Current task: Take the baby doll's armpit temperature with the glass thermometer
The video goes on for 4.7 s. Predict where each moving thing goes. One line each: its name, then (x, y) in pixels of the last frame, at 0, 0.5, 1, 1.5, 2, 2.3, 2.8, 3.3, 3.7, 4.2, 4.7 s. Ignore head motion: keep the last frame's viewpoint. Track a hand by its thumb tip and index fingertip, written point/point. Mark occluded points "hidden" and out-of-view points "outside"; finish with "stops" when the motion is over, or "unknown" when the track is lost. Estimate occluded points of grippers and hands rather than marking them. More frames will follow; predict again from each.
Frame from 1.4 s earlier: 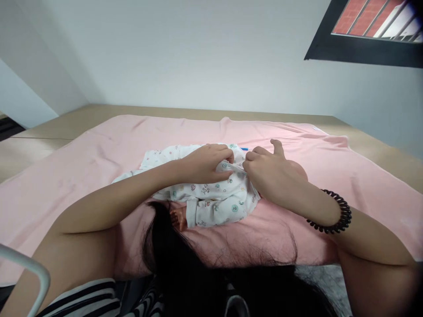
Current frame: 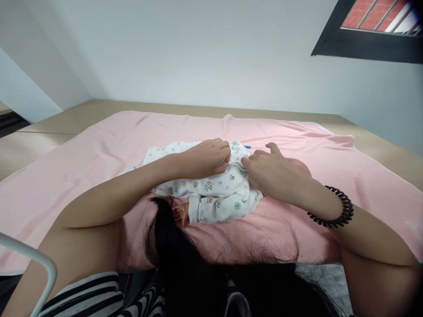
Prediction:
left hand: (224, 163)/(222, 166) (222, 157)/(222, 161) (223, 165)/(222, 169) (227, 163)/(220, 159) (222, 159)/(216, 162) (206, 163)/(202, 161) (204, 163)/(201, 164) (208, 160)/(204, 165) (207, 160)/(205, 165) (207, 156)/(205, 162) (212, 156)/(207, 163)
right hand: (260, 170)/(255, 176) (255, 168)/(256, 176) (254, 168)/(255, 177) (253, 166)/(259, 174) (255, 172)/(262, 180) (253, 187)/(264, 196) (252, 187)/(262, 196) (250, 186)/(262, 194) (251, 187)/(261, 193) (251, 183)/(264, 191) (252, 182)/(265, 190)

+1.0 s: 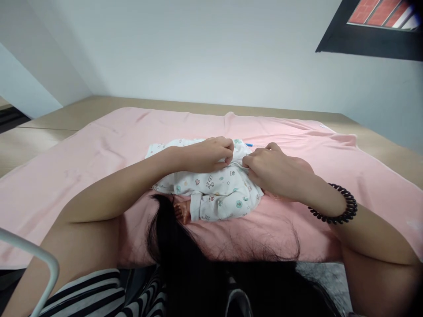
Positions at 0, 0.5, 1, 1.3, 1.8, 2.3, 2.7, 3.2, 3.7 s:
left hand: (224, 163)/(224, 167) (229, 160)/(221, 157) (224, 156)/(218, 159) (208, 161)/(204, 158) (205, 161)/(203, 161) (210, 158)/(205, 162) (209, 157)/(207, 163) (209, 153)/(207, 159) (214, 153)/(209, 160)
right hand: (256, 166)/(257, 175) (256, 164)/(261, 172) (257, 171)/(264, 178) (255, 185)/(267, 194) (254, 185)/(265, 194) (253, 184)/(264, 192) (253, 185)/(263, 191) (254, 181)/(267, 189) (255, 180)/(267, 188)

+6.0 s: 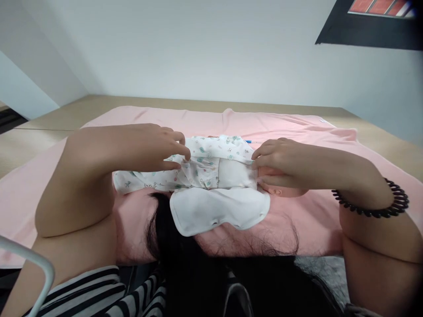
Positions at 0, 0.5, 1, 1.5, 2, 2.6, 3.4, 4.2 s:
glass thermometer with blue end: (251, 142) (251, 142) (251, 142) hidden hidden hidden (251, 121) (243, 146)

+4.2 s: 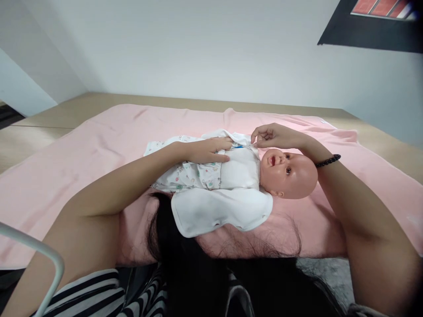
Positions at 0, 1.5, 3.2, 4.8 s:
left hand: (234, 159)/(224, 158) (215, 126)/(211, 121) (223, 205)/(223, 202) (207, 221)/(208, 230)
right hand: (253, 147)/(251, 145) (259, 140)/(246, 135) unknown

